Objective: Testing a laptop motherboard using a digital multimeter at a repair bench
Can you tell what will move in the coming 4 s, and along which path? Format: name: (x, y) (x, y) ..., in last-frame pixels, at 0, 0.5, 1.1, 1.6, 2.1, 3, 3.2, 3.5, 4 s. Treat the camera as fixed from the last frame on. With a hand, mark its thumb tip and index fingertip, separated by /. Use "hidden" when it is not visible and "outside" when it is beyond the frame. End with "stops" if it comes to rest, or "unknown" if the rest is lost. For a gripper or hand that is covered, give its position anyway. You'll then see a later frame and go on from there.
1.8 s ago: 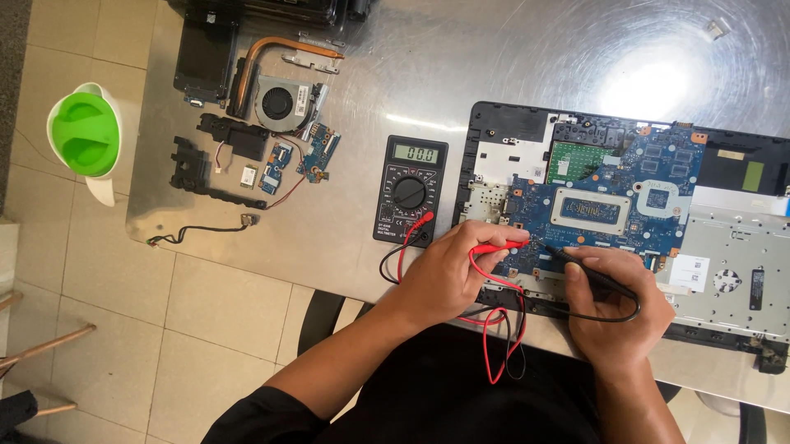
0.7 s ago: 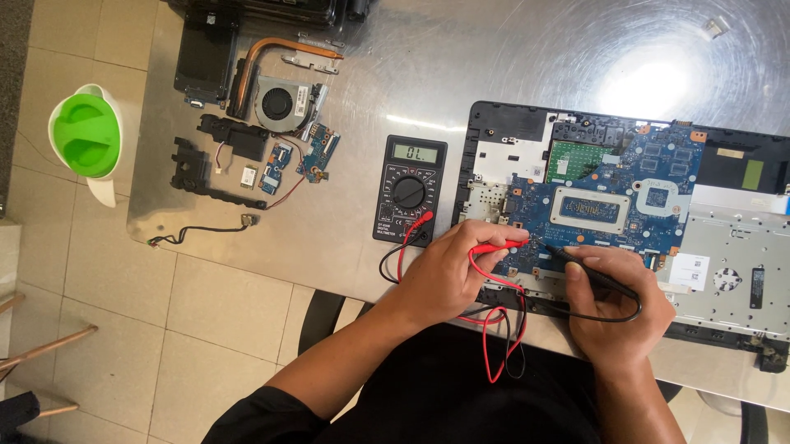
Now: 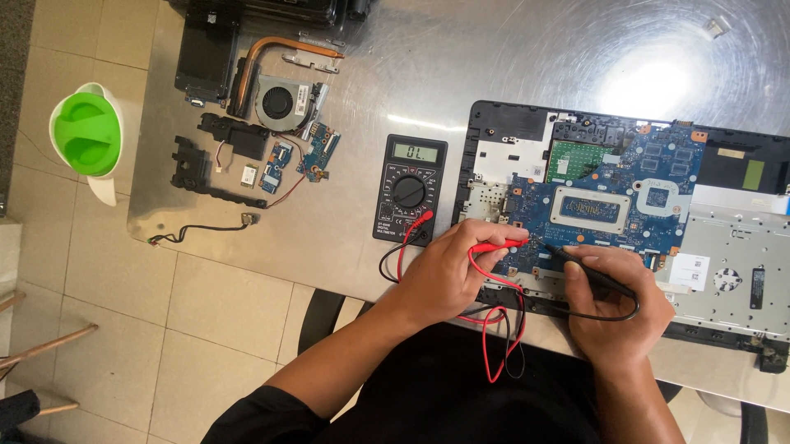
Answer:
red multimeter probe: (496, 245) (496, 245) (497, 246) (497, 246) (497, 246) (498, 247) (499, 247) (504, 252) (522, 296)
black multimeter probe: (592, 273) (593, 273) (593, 272) (593, 272) (593, 272) (593, 273) (600, 275) (628, 296) (699, 337)
left hand: (501, 253)/(502, 241) (501, 254)/(501, 242) (501, 254)/(502, 242) (501, 254)/(502, 242) (501, 254)/(502, 242) (502, 255)/(503, 241) (504, 255)/(502, 242) (508, 259)/(510, 249) (533, 304)/(525, 295)
right hand: (575, 264)/(590, 261) (574, 265)/(592, 260) (575, 265)/(592, 260) (576, 265)/(592, 259) (575, 267)/(592, 261) (574, 265)/(591, 260) (583, 269)/(600, 266) (612, 291)/(636, 289) (685, 328)/(704, 334)

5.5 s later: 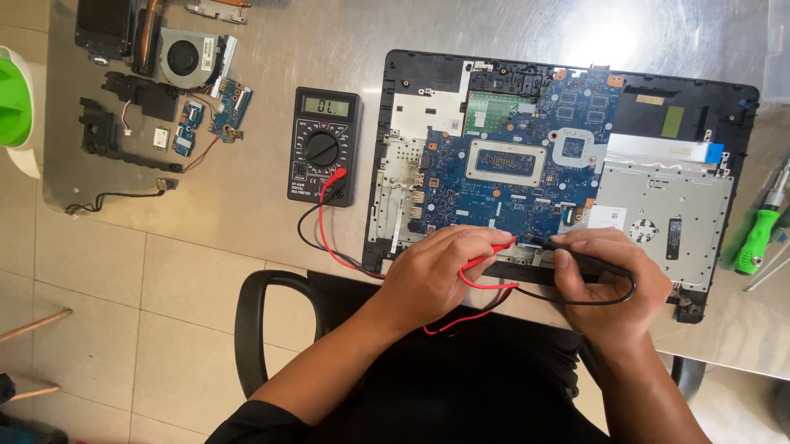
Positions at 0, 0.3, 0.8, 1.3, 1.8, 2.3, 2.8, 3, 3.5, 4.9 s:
black multimeter probe: (580, 257) (578, 259) (575, 262) (575, 261) (575, 264) (578, 265) (582, 264) (583, 264) (584, 264) (597, 268)
right hand: (562, 250)/(576, 247) (560, 253)/(578, 249) (556, 257)/(573, 255) (557, 255)/(573, 254) (556, 258)/(572, 257) (558, 259)/(575, 258) (564, 257)/(582, 252) (563, 256)/(581, 254) (565, 257)/(584, 253) (576, 257)/(589, 259)

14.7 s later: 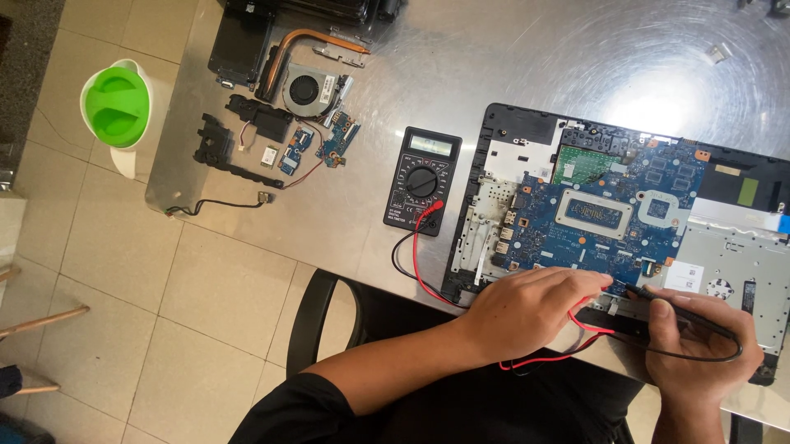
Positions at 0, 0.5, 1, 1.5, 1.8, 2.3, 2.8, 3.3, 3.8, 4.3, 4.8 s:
red multimeter probe: (584, 298) (586, 298) (591, 296) (594, 294) (595, 292) (597, 289) (597, 291) stops
left hand: (577, 300)/(604, 281) (581, 300)/(603, 281) (595, 298)/(612, 283) stops

